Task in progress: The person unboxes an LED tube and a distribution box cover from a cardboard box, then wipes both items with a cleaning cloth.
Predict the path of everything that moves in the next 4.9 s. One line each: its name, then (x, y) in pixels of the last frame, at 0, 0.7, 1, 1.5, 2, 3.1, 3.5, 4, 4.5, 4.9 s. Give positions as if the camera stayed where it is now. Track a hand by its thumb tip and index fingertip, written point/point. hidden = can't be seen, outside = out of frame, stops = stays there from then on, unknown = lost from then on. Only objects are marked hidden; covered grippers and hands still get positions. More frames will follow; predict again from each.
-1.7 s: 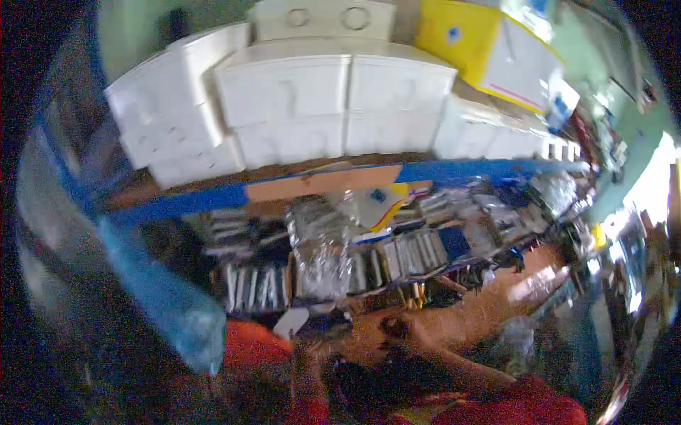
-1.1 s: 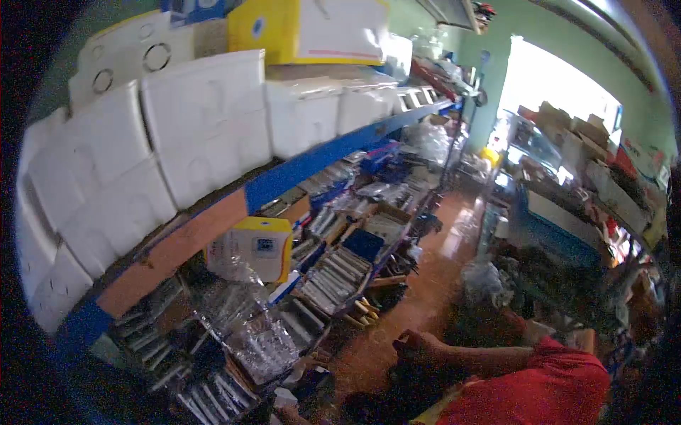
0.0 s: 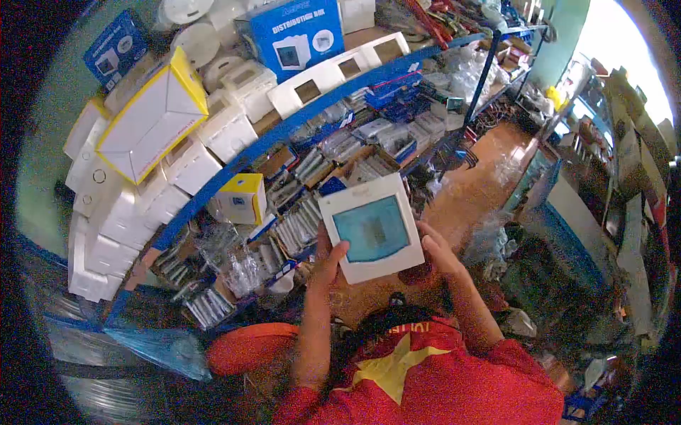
white plastic distribution box: (371, 228) (362, 226) (368, 220) (380, 220) (388, 239) (389, 250) (387, 261) (391, 247) (386, 245) (380, 256)
translucent blue box cover: (372, 229) (363, 231) (368, 223) (382, 224) (386, 245) (386, 251) (385, 262) (394, 247) (396, 237) (374, 227)
dark red cleaning cloth: (417, 272) (414, 239) (403, 267) (428, 227) (426, 229) (428, 264) (428, 268) (431, 277) (430, 283) (425, 256)
left hand: (343, 243)/(330, 222) (373, 262)/(327, 221) (376, 256)/(316, 223) (389, 256)/(328, 215) (386, 273)/(397, 222) (393, 286)/(383, 226) (392, 290)/(379, 225) (399, 281)/(395, 246) (393, 263)/(382, 239) (358, 217)/(343, 217)
right hand: (419, 241)/(408, 225) (399, 258)/(407, 208) (398, 252)/(402, 205) (414, 251)/(420, 202) (411, 263)/(420, 217) (413, 275)/(415, 240) (413, 282)/(416, 242) (419, 270)/(419, 238) (417, 265)/(412, 238) (412, 276)/(414, 236)

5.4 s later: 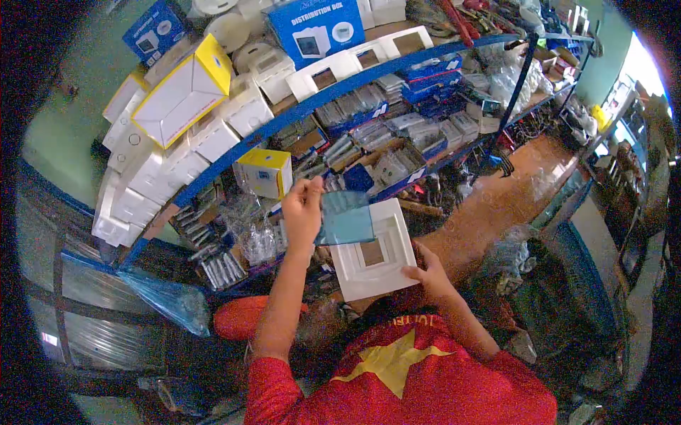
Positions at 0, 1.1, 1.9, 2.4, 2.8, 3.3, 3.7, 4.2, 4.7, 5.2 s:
white plastic distribution box: (372, 251) (372, 247) (367, 250) (371, 244) (370, 242) (373, 236) stops
translucent blue box cover: (344, 218) (370, 221) (369, 219) (380, 209) (377, 211) (375, 211) (372, 208) (375, 207) (376, 208) (370, 203)
dark red cleaning cloth: (413, 285) (413, 279) (406, 283) (409, 279) (410, 275) (414, 264) (420, 256) (421, 253) (419, 269) (418, 270)
left hand: (319, 179)/(320, 194) (352, 228)/(355, 217) (346, 225)/(362, 204) (359, 212)/(372, 195) (357, 218)/(373, 198) (360, 209)/(367, 200) (355, 205)/(359, 196) (357, 205)/(360, 196) (359, 204)/(363, 197) (359, 200)/(362, 189)
right hand: (401, 270)/(409, 242) (400, 268)/(409, 239) (394, 268)/(403, 242) (397, 263)/(408, 236) (395, 264)/(409, 237) (396, 263)/(409, 232) (399, 262)/(418, 227) (399, 263)/(417, 227) stops

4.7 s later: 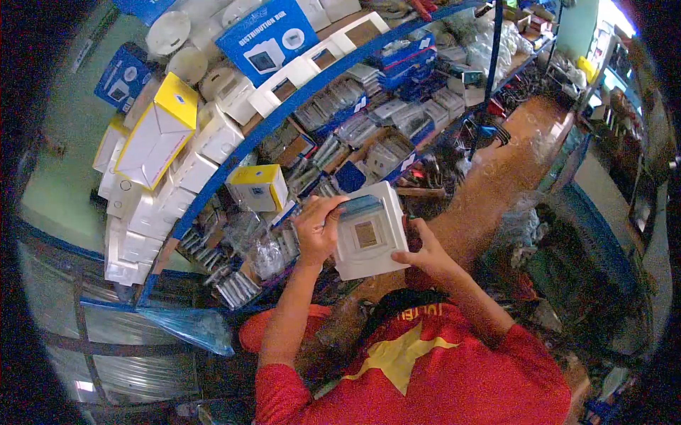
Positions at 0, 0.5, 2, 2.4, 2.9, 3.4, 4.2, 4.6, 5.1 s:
white plastic distribution box: (368, 232) (368, 232) (339, 271) (338, 272) (358, 274) (354, 266) (325, 258) (325, 256) (333, 258)
translucent blue box cover: (356, 207) (350, 203) (346, 245) (345, 251) (356, 261) (355, 263) (340, 260) stops
dark red cleaning cloth: (416, 260) (416, 261) (375, 229) (365, 222) (374, 222) (369, 217) (356, 202) (355, 197) (359, 196)
left hand: (340, 207)/(341, 199) (339, 203)/(339, 192) (321, 266)/(296, 236) (321, 267)/(295, 236) (336, 278)/(310, 243) (329, 279)/(313, 243) (305, 269)/(281, 230) stops
right hand: (393, 258)/(406, 217) (394, 254)/(404, 218) (362, 249)/(362, 217) (378, 246)/(364, 226) (391, 251)/(378, 233) (389, 254)/(374, 237) (379, 243)/(351, 233) (383, 239)/(351, 233) (387, 242)/(356, 238)

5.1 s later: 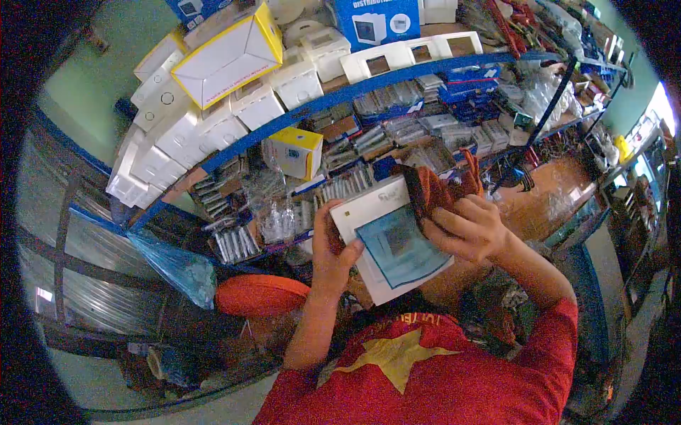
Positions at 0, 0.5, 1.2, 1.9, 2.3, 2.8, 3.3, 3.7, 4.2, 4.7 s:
white plastic distribution box: (389, 240) (393, 244) (389, 244) (397, 246) (387, 247) (385, 239) (366, 222) (354, 211) (357, 216) (365, 223)
translucent blue box cover: (402, 246) (405, 248) (401, 249) (400, 241) (396, 241) (391, 234) (390, 221) (389, 216) (387, 226) (391, 233)
dark red cleaning cloth: (438, 189) (443, 193) (436, 193) (428, 194) (428, 200) (433, 211) (429, 219) (403, 281) (403, 296) (407, 303)
left hand: (362, 245)/(337, 200) (364, 245)/(341, 204) (363, 245)/(338, 207) (360, 235)/(354, 214) (350, 233)/(345, 215) (353, 232)/(344, 209) (351, 231)/(321, 207) (355, 244)/(310, 210) (328, 252)/(297, 209) (328, 251)/(306, 214)
right hand: (447, 239)/(426, 227) (448, 243)/(427, 230) (444, 239)/(422, 230) (439, 232)/(416, 219) (435, 239)/(410, 224) (435, 248)/(405, 238) (421, 235)/(418, 199) (405, 235)/(396, 233) (400, 252)/(391, 239) (404, 256)/(397, 246)

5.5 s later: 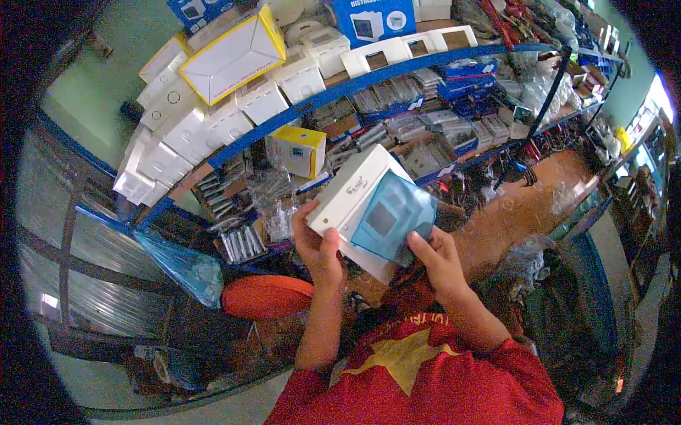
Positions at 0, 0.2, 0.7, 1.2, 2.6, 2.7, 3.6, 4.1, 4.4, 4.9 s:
white plastic distribution box: (368, 211) (359, 211) (373, 213) (379, 219) (387, 210) (382, 211) (395, 216) (393, 208) (391, 207) (406, 217)
translucent blue box cover: (395, 218) (398, 219) (395, 224) (398, 230) (406, 221) (415, 217) (411, 227) (409, 217) (404, 215) (412, 221)
dark red cleaning cloth: (412, 287) (419, 284) (409, 286) (411, 290) (414, 281) (414, 271) (422, 290) (420, 278) (444, 247) (443, 275)
left hand: (332, 229)/(311, 202) (319, 231)/(304, 205) (339, 242)/(314, 211) (334, 248)/(317, 215) (346, 238)/(326, 209) (344, 238)/(323, 209) (362, 245)/(335, 214) (384, 242)/(337, 206) (375, 238)/(334, 205) (378, 234)/(350, 203)
right hand: (409, 237)/(400, 233) (412, 238)/(404, 237) (402, 250)/(394, 247) (402, 263)/(394, 257) (423, 243)/(437, 215) (430, 242)/(446, 217) (430, 240)/(432, 228) (420, 234)/(428, 220) (423, 247)/(443, 216) (430, 245)/(436, 209)

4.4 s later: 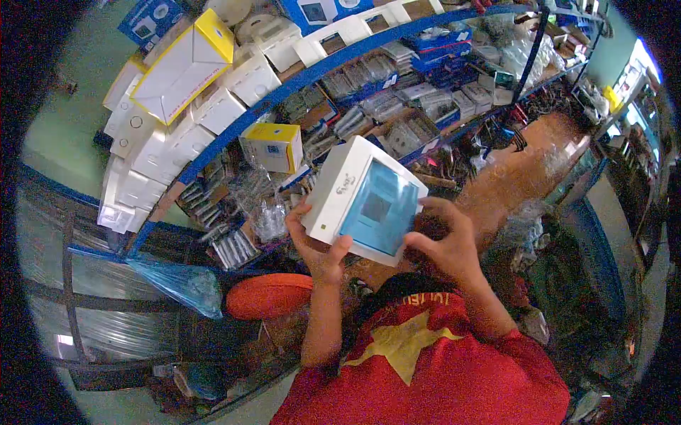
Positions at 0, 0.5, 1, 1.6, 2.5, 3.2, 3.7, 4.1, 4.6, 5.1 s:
white plastic distribution box: (364, 201) (384, 209) (388, 202) (385, 198) (360, 180) (323, 191) (277, 203) (279, 206) (295, 195) (297, 191)
translucent blue box cover: (380, 207) (390, 212) (393, 204) (387, 199) (363, 182) (348, 191) (306, 202) (303, 206) (296, 203) (306, 199)
dark red cleaning cloth: (428, 236) (431, 265) (434, 256) (430, 251) (428, 210) (377, 242) (331, 263) (326, 266) (323, 264) (314, 263)
left hand: (349, 238)/(304, 206) (353, 233)/(322, 201) (358, 222)/(332, 196) (354, 210)/(333, 191) (327, 211)/(306, 184) (338, 232)/(274, 210) (284, 240)/(238, 215) (273, 242)/(241, 216) (268, 232)/(255, 200) (276, 226)/(256, 194)
right hand: (404, 240)/(424, 202) (413, 235)/(417, 193) (416, 224)/(422, 193) (409, 220)/(420, 187) (404, 206)/(431, 166) (358, 225)/(371, 206) (319, 225)/(330, 218) (312, 234)/(326, 224) (302, 233)/(314, 218) (311, 230)/(319, 217)

